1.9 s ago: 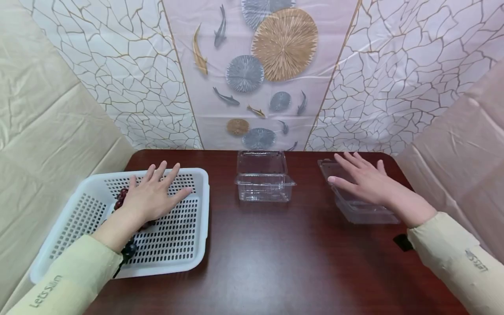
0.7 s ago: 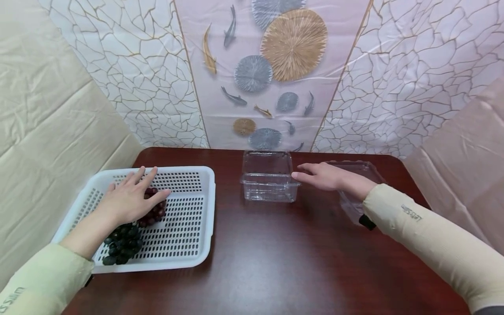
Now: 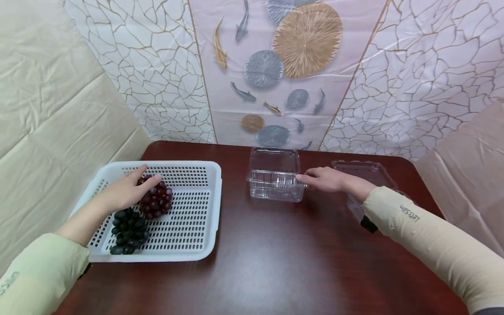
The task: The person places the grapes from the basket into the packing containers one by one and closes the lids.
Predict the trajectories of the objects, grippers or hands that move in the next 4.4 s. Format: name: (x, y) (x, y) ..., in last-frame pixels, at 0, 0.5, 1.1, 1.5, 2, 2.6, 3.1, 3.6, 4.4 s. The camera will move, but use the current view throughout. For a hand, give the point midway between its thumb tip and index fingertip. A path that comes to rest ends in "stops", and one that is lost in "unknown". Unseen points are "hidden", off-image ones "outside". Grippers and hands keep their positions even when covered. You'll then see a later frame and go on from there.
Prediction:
bunch of red grapes: (155, 198) (155, 198) (155, 198) (155, 198) (155, 198) (160, 197) (162, 197) (168, 193) (166, 192)
clear plastic clamshell container: (276, 178) (275, 181) (275, 183) (275, 184) (275, 184) (275, 187) stops
left hand: (158, 169) (148, 170) (141, 177) (143, 183) (149, 185) (155, 184) (158, 186) stops
right hand: (305, 177) (305, 187) (306, 192) (305, 195) (306, 196) stops

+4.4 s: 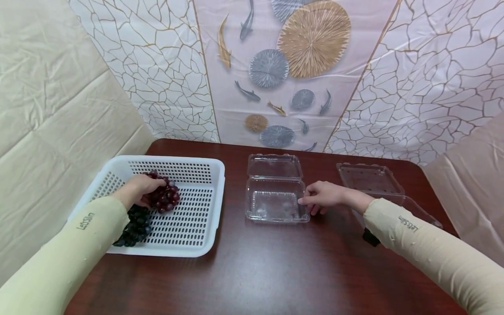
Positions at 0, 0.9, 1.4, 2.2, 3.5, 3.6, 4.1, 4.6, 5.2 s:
bunch of red grapes: (163, 194) (160, 187) (157, 170) (181, 147) (240, 150) (243, 152) (261, 163) (270, 178) (278, 186)
left hand: (163, 184) (159, 182) (158, 165) (180, 145) (240, 146) (244, 148) (262, 157) (272, 172) (277, 183)

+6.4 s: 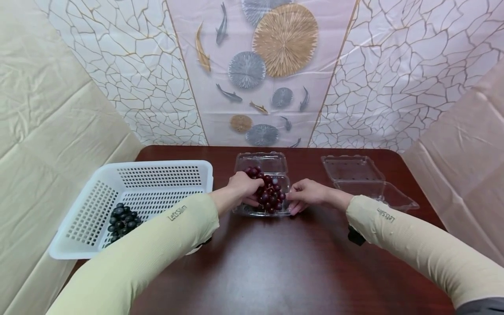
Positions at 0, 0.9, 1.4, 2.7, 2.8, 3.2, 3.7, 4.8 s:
left hand: (264, 182) (266, 189) (268, 195) (259, 189) (258, 186) (248, 166) (249, 165) (247, 158)

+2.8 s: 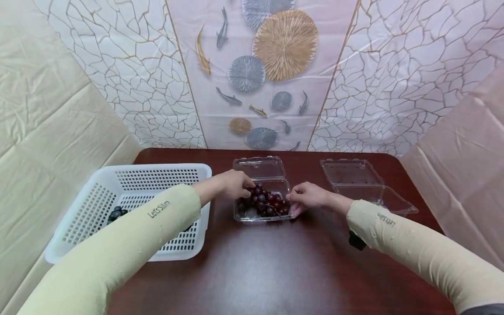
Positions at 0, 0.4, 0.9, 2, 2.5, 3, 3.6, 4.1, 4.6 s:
bunch of red grapes: (263, 201) (250, 192) stops
left hand: (257, 189) (248, 169) (248, 168) (246, 161) (248, 153) (258, 165) (261, 189) (260, 200) (259, 201)

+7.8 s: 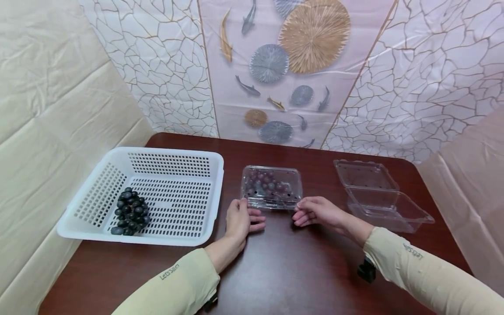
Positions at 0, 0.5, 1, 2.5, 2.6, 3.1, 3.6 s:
left hand: (252, 201) (253, 200) (265, 203) (279, 176) (277, 174) (265, 165) (247, 162)
right hand: (300, 208) (300, 209) (298, 205) (376, 190) (386, 191) (424, 199) (425, 207)

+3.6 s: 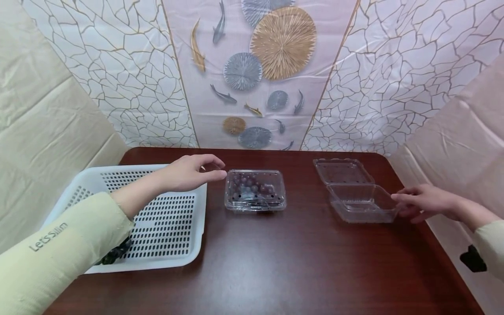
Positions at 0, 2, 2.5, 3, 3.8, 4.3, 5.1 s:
bunch of black grapes: (117, 251) (117, 251) (117, 251) (112, 237) (119, 233) stops
clear plastic clamshell container: (354, 192) (336, 191) stops
left hand: (230, 171) (119, 196) unknown
right hand: (397, 197) (371, 208) stops

